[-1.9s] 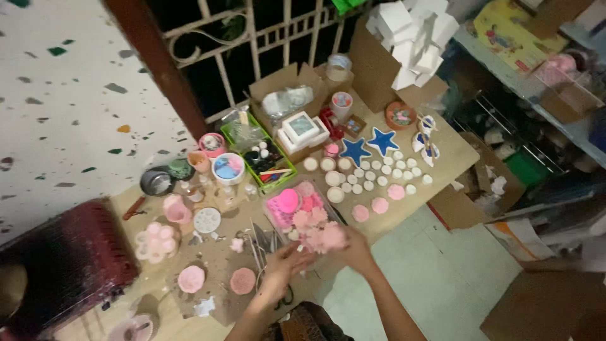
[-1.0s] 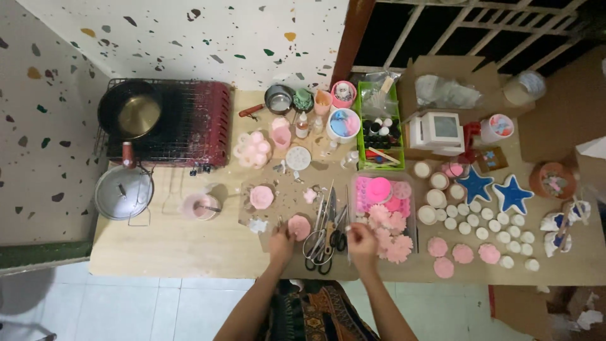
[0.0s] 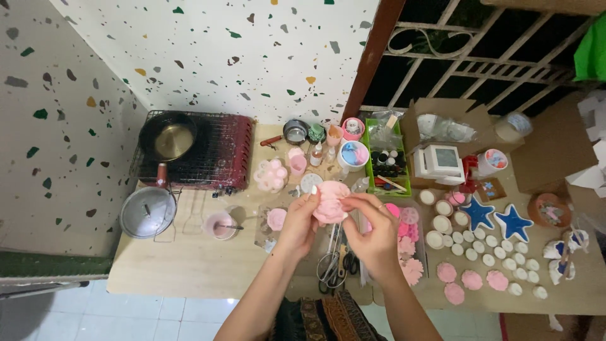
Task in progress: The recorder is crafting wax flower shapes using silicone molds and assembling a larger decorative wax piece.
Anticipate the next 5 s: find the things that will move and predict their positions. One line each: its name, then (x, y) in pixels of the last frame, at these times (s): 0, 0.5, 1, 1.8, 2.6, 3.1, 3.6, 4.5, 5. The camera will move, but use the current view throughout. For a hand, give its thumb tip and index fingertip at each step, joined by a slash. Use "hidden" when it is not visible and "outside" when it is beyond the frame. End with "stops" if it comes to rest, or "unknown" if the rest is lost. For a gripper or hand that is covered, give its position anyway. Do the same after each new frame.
round pink silicone flower mold: (330, 202) (333, 207) (323, 197) (202, 220) (239, 220) (284, 210) (304, 214) (319, 214) (323, 220)
left hand: (314, 189)/(332, 193) (323, 198)/(340, 197) (307, 188)/(321, 187) (200, 223)/(202, 212) (227, 225)/(232, 219) (277, 214)/(278, 206) (296, 217)/(298, 210) (310, 222)/(310, 217) (314, 230)/(316, 224)
right hand: (348, 215)/(346, 200) (347, 212)/(346, 204) (351, 201)/(346, 196) (260, 212)/(255, 207) (308, 237)/(308, 237) (330, 209)/(331, 201) (319, 224)/(322, 217) (321, 221)/(326, 221) (318, 230)/(325, 228)

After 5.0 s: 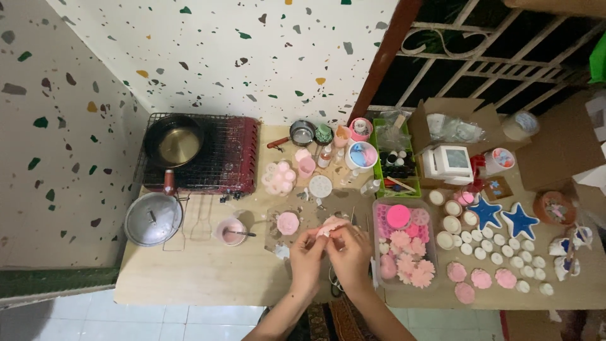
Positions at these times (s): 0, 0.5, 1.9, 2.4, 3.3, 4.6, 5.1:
round pink silicone flower mold: (333, 226) (328, 225) (333, 232) (321, 248) (314, 222) hidden hidden
small pale pink flower mold: (333, 217) (333, 217) (333, 217) (333, 217) (333, 217) (344, 213) (353, 212)
left hand: (324, 236)/(325, 230) (314, 224)/(316, 222) (328, 243)/(324, 236) (314, 249)/(314, 245) (265, 339)/(255, 334) (342, 219)/(346, 209) (350, 212)/(355, 205)
right hand: (329, 237)/(336, 235) (346, 225)/(346, 219) (334, 242)/(336, 239) (320, 251)/(324, 250) (352, 220)/(353, 215) (354, 225)/(356, 217) (365, 218)/(361, 211)

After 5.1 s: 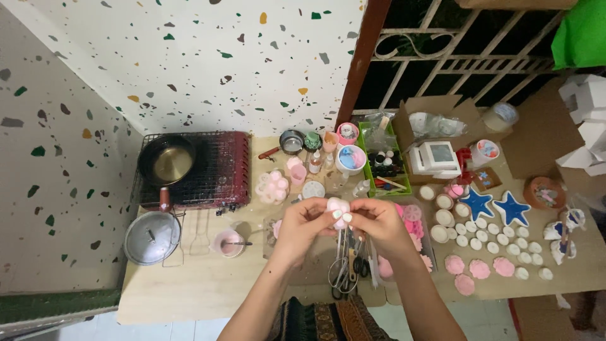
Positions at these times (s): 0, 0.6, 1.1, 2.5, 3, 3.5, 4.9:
left hand: (334, 212)/(338, 205) (337, 215)/(341, 208) (336, 215)/(342, 209) (336, 219)/(342, 214) (334, 211)/(337, 204) (340, 214)/(340, 214) (343, 227)/(342, 215)

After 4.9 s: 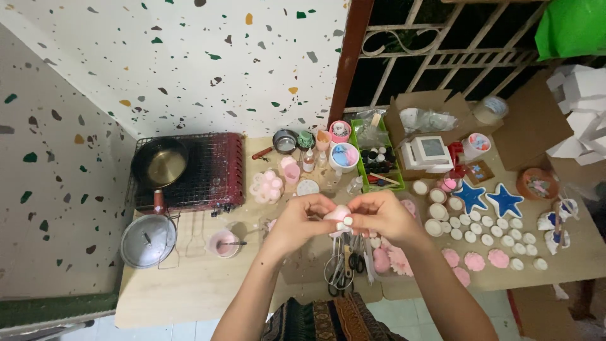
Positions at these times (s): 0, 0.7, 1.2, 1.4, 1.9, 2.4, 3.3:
small pale pink flower mold: (339, 217) (337, 211) (337, 210) (336, 210) (333, 198) stops
left hand: (337, 225)/(335, 213) (335, 221)/(339, 209) (334, 218)/(331, 190) (333, 218)/(331, 191) (328, 207)/(324, 181) stops
right hand: (348, 219)/(345, 216) (348, 216)/(340, 219) (354, 206)/(345, 201) (351, 200)/(342, 201) (353, 203)/(356, 191) (340, 210)/(346, 188) (353, 205)/(349, 193)

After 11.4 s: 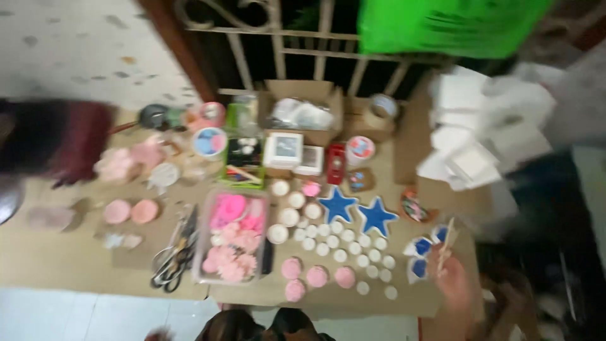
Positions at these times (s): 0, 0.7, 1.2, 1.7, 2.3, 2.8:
wooden craft sticks: (446, 246) (266, 244) (247, 182) (247, 179) (172, 171) (172, 171)
right hand: (441, 254)/(435, 253) (259, 231)/(253, 233) (246, 181)/(249, 180) (248, 183)/(249, 179) (91, 248)/(104, 224) (98, 250)/(107, 225)

